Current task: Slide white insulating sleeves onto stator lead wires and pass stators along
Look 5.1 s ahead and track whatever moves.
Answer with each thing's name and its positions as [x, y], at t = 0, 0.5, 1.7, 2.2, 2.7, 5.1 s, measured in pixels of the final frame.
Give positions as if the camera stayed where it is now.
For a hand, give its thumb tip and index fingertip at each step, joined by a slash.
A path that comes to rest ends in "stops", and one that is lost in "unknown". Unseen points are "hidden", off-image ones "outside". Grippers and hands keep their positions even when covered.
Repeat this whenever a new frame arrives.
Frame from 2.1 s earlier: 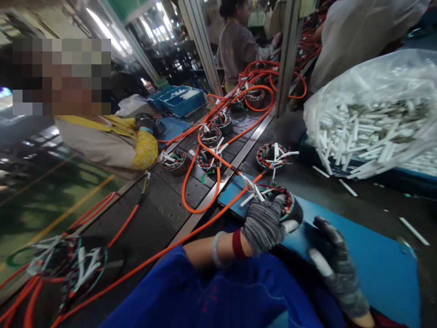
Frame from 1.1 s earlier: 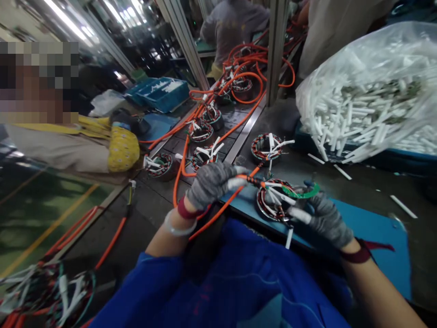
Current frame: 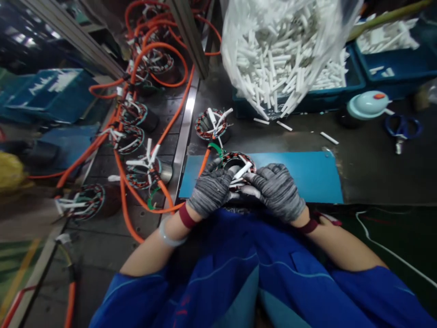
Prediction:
white insulating sleeve: [285, 126] [280, 124] [262, 170] [263, 167] stops
white insulating sleeve: [261, 121] [261, 121] [261, 121] [261, 121] [274, 139] hidden
left hand: [239, 187]/[240, 168] [228, 193]/[231, 180] [236, 185]/[239, 172] [233, 184]/[238, 173] [243, 189]/[236, 178] [236, 191]/[240, 182]
right hand: [243, 183]/[244, 175] [269, 134]/[271, 139] [259, 175]/[257, 173] [259, 144]/[259, 164] [274, 145]/[277, 140] unknown

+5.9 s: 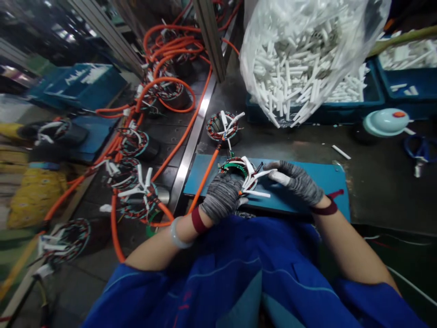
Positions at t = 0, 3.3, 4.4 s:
right hand: [271, 173]/[266, 167] [268, 200]/[262, 195] [236, 186]/[236, 172]

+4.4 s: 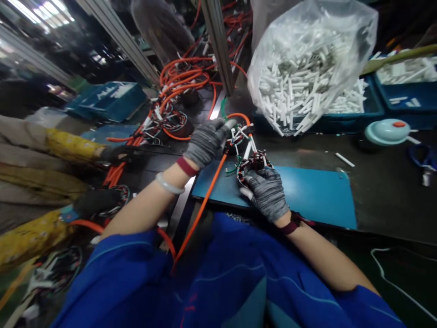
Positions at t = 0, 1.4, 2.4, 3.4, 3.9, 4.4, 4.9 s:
wound stator with orange cable: [255, 171] [274, 182] hidden [294, 189] [292, 192] [291, 194] [286, 194]
left hand: [224, 138]/[231, 123] [255, 162]/[245, 158] unknown
right hand: [242, 188]/[242, 175] [285, 174]/[274, 165] [317, 165]/[302, 157] [302, 170]/[302, 182] [313, 186]/[300, 173] [290, 184]/[288, 191] [287, 183]/[286, 188]

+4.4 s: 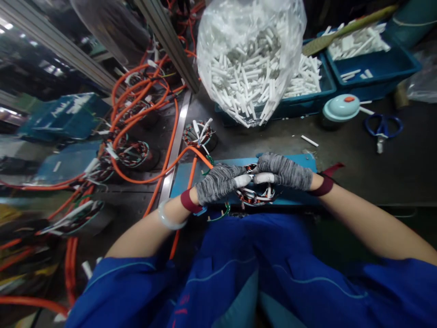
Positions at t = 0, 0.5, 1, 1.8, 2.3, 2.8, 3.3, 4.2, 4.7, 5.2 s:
wound stator with orange cable: [255, 187] [254, 187] [255, 185] [231, 169] stops
small bunch of white sleeves: hidden hidden hidden [244, 96] [254, 132] [257, 134] stops
left hand: [252, 176]/[248, 184] [252, 176]/[245, 179] [264, 178]/[261, 174] [233, 178]/[224, 170] [231, 182]/[236, 171] [237, 188]/[243, 176] [238, 189]/[245, 176] [238, 187]/[244, 175] [234, 185]/[242, 176] [238, 185]/[246, 174]
right hand: [252, 177]/[256, 183] [251, 176]/[255, 180] [271, 171]/[269, 167] [241, 115]/[239, 92] [257, 144]/[257, 139] [261, 141]/[262, 141] [245, 149]/[252, 158] [267, 142]/[258, 143] [248, 174]/[256, 196] [268, 147]/[268, 149]

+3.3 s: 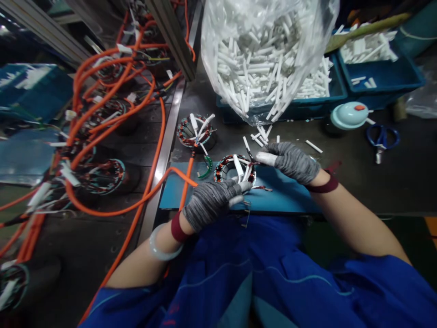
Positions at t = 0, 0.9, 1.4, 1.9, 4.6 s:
wound stator with orange cable: [236, 175] [235, 175] [236, 173] [236, 173] [324, 189]
right hand: [253, 155]/[259, 163] [282, 150]/[270, 149] [256, 183]/[263, 207] [274, 151]/[272, 153] [314, 207]/[312, 194]

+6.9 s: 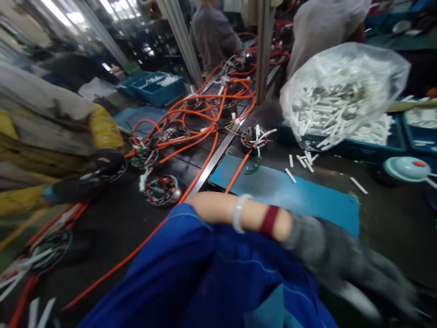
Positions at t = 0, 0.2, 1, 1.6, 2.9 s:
wound stator with orange cable: [162, 190] [162, 190] [224, 172] [279, 184] [276, 182]

